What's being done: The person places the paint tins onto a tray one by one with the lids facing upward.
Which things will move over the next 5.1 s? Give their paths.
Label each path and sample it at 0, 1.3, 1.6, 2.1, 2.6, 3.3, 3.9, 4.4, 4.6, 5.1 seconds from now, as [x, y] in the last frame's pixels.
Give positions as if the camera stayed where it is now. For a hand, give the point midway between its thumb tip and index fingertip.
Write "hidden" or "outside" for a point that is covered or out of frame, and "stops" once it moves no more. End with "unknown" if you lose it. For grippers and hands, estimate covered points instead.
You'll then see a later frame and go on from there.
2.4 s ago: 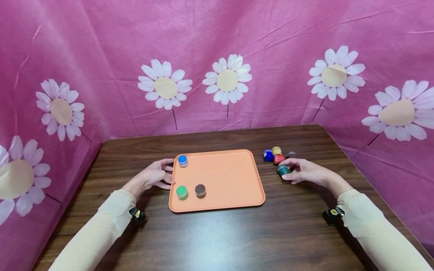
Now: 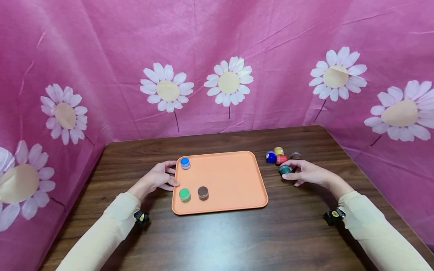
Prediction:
dark green paint tin: [285, 172] [274, 160] [268, 161] [258, 159] [242, 158] [221, 152] [205, 155] [202, 160] stops
right hand: [289, 175] [279, 162] [272, 162] [260, 159] [244, 159] [221, 156] [207, 160] [202, 164] stops

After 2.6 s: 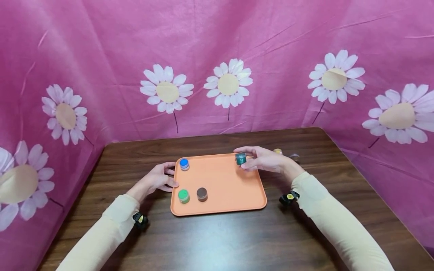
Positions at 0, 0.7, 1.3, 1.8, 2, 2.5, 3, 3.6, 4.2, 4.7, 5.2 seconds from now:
dark green paint tin: [241, 159] [220, 153] [205, 156] [201, 161] [201, 164] stops
right hand: [243, 160] [221, 157] [206, 161] [202, 165] [201, 168] [201, 167] [201, 166] [203, 167] [204, 167] [207, 166] [227, 160]

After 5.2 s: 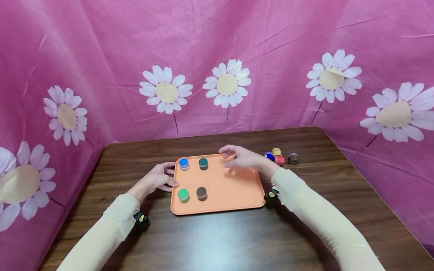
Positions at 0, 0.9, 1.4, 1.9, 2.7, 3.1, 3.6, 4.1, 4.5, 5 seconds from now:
red paint tin: [279, 160] [279, 160] [279, 161] [280, 164] [280, 164] [279, 164] [279, 164] [279, 165] [274, 166] [258, 169]
right hand: [226, 160] [282, 161] [280, 163] [282, 166] [282, 168] [281, 168] [281, 167] [280, 169] [277, 168] [261, 173]

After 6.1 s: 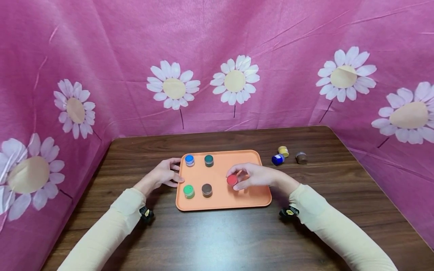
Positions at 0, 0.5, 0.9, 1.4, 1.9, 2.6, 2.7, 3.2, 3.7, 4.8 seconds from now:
right hand: [235, 186] [231, 188] [231, 188] [231, 190] [231, 190] [231, 190] [231, 190] [232, 190] [240, 178] [281, 161]

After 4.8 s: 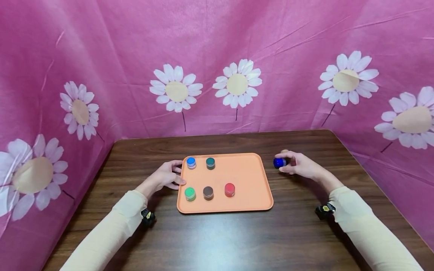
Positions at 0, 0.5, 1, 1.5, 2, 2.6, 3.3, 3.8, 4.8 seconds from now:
dark blue paint tin: [279, 163] [278, 163] [275, 163] [274, 164] [276, 164] [269, 157] [246, 152] [236, 155] [233, 158]
right hand: [283, 165] [280, 166] [276, 167] [275, 167] [277, 167] [269, 161] [247, 156] [237, 158] [234, 162]

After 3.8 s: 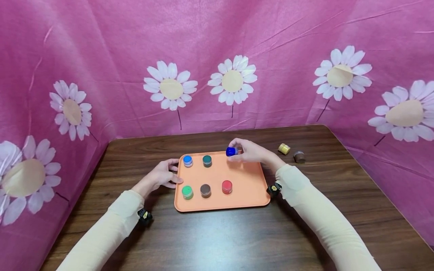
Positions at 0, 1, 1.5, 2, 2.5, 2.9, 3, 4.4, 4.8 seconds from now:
dark blue paint tin: [232, 152] [230, 155] [230, 157] [227, 158] stops
right hand: [234, 156] [231, 159] [231, 161] [230, 161] [230, 160] [230, 159] [230, 160] [280, 139] [283, 144]

